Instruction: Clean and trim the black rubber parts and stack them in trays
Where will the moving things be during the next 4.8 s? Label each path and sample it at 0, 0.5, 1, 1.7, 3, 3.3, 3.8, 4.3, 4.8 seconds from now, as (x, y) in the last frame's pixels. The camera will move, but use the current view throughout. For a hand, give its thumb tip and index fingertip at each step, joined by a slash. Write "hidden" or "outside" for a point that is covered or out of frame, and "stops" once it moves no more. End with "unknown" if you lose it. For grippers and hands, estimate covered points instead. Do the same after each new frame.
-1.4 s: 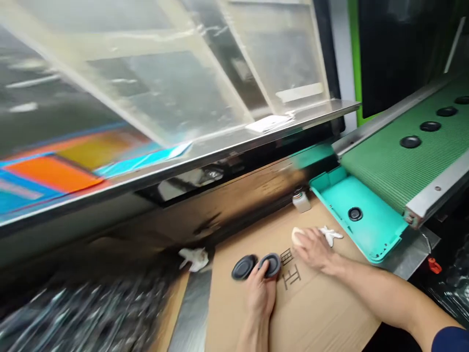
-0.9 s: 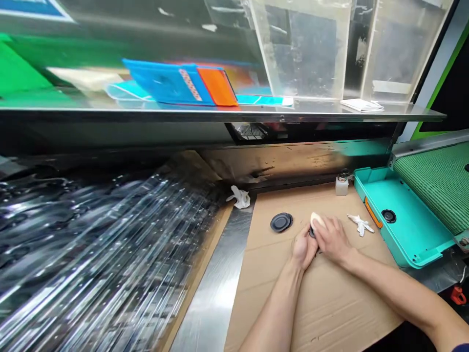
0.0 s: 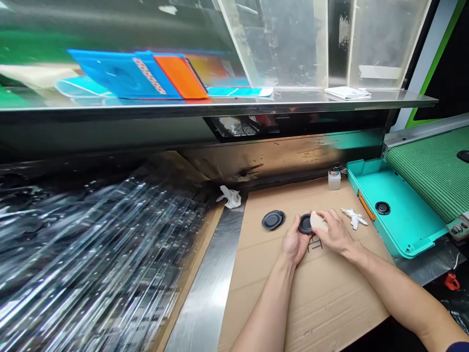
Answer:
black round rubber cap: (306, 224) (310, 226) (311, 228) (312, 227) (312, 225) (314, 227) (320, 228) (312, 225) (314, 221)
cream half-round sponge pad: (318, 222) (316, 236) (314, 224) (318, 218) hidden hidden (336, 240) stops
small white cloth: (355, 218) (355, 218) (355, 218) (355, 218) (310, 229) (316, 225) (323, 215) (320, 225) (311, 224)
left hand: (298, 215)/(308, 212) (304, 217)/(314, 214) (308, 218)/(316, 217) (307, 218)/(314, 215) (309, 219)/(316, 216) (311, 219)/(318, 217) (316, 221)/(323, 221) (308, 218)/(313, 215) (310, 219)/(317, 218)
right hand: (317, 227)/(317, 211) (316, 229)/(310, 230) (317, 219)/(315, 212) (317, 221)/(316, 214) (315, 230)/(313, 232) (321, 227)/(320, 227) (324, 219)/(323, 222) (320, 229)/(319, 230) (315, 230)/(314, 233)

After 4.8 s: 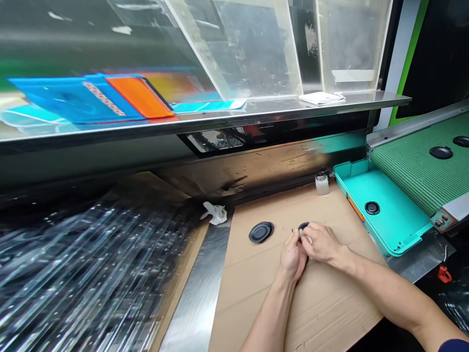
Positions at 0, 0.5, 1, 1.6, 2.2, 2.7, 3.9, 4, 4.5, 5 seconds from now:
black round rubber cap: (303, 228) (291, 233) (295, 237) (307, 245) (302, 235) (302, 234) (304, 238) (305, 239) stops
small white cloth: (300, 232) (317, 221) (312, 219) (304, 231) (323, 208) (319, 173) (309, 226) (312, 228) (309, 231) (312, 231)
left hand: (299, 227)/(306, 225) (280, 227)/(292, 219) (288, 229)/(306, 229) (301, 227)/(314, 243) (291, 223)/(310, 225) (289, 221)/(310, 223) (295, 221)/(314, 232) (297, 221)/(316, 234) (296, 221)/(313, 235) (301, 223)/(316, 238)
right hand: (305, 238)/(304, 240) (316, 221)/(314, 223) (316, 220)/(310, 219) (309, 234)/(310, 237) (321, 205)/(319, 205) (324, 173)/(323, 172) (307, 227)/(305, 229) (308, 228)/(306, 230) (308, 231)/(308, 232) (311, 231)/(311, 234)

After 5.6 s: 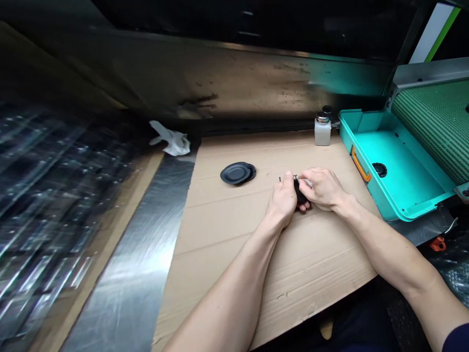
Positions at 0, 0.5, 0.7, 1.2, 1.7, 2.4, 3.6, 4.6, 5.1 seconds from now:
black round rubber cap: (300, 193) (299, 195) (300, 191) (295, 193) (282, 186) (288, 186) (280, 180) (282, 179) (288, 181)
cream half-round sponge pad: (323, 201) (323, 201) (323, 201) (323, 201) (323, 201) (323, 201) (308, 178) (297, 175) hidden
small white cloth: (305, 182) (307, 184) (309, 180) (307, 182) (321, 169) (318, 167) (349, 179) stops
left hand: (292, 172)/(309, 193) (291, 173)/(309, 193) (290, 174)/(309, 193) (286, 173)/(304, 185) (273, 178)/(294, 178) (274, 171)/(299, 179) (266, 173)/(283, 167) (271, 172)/(285, 165) (278, 175)/(292, 166)
right hand: (302, 183)/(300, 186) (302, 183)/(299, 186) (302, 183)/(300, 186) (303, 182)/(300, 184) (322, 165)/(319, 165) (317, 169)/(316, 168) (306, 185)/(308, 181) (304, 179)/(298, 173) (292, 181)/(292, 186)

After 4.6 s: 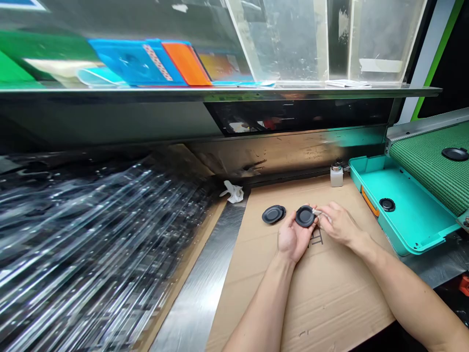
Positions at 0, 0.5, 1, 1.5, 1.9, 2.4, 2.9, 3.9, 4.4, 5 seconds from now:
black round rubber cap: (305, 216) (309, 217) (309, 219) (311, 218) (310, 217) (300, 216) (300, 219) (295, 214) (304, 216) (307, 220)
cream half-round sponge pad: (317, 212) hidden hidden hidden hidden (322, 216) (323, 207) (318, 218) (320, 218) (326, 221)
small white cloth: (353, 213) (353, 213) (353, 213) (353, 213) (353, 213) (353, 213) (353, 213) (353, 213) (353, 213) (329, 213)
left hand: (297, 211)/(307, 205) (302, 213)/(313, 204) (304, 213)/(314, 208) (305, 213)/(316, 208) (304, 213)/(314, 206) (290, 212)/(301, 207) (292, 213)/(303, 209) (283, 208)/(303, 206) (316, 221)/(291, 200) (299, 207)/(312, 209)
right hand: (322, 215)/(317, 210) (313, 217)/(312, 221) (310, 220)/(310, 224) (313, 221)/(311, 223) (312, 219)/(311, 221) (321, 225)/(323, 221) (325, 218)/(323, 214) (316, 228)/(317, 221) (319, 227)/(319, 221) (334, 207)/(330, 206)

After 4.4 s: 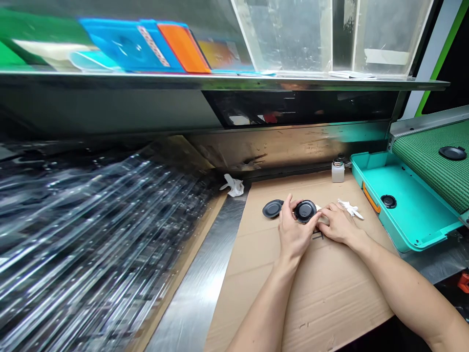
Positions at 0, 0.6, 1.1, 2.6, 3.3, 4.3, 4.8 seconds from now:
black round rubber cap: (305, 211) (308, 215) (320, 221) (264, 211) (278, 209) (297, 216) (312, 207)
stack of black rubber caps: (273, 208) (273, 208) (273, 208) (273, 208) (279, 212) (294, 220) (300, 222)
small white cloth: (351, 209) (330, 208) (316, 208) (351, 215) stops
left hand: (317, 216)/(292, 195) (300, 202)/(313, 204) (314, 207)/(325, 220) (271, 207)/(257, 203) (288, 217)/(284, 203) (295, 202)/(293, 204) (298, 204)/(305, 205)
right hand: (320, 223)/(320, 217) (335, 203)/(331, 203) (322, 212)/(319, 214) (314, 223)/(316, 215) (313, 230)/(314, 222) (310, 222)/(308, 209) (320, 204)/(315, 210)

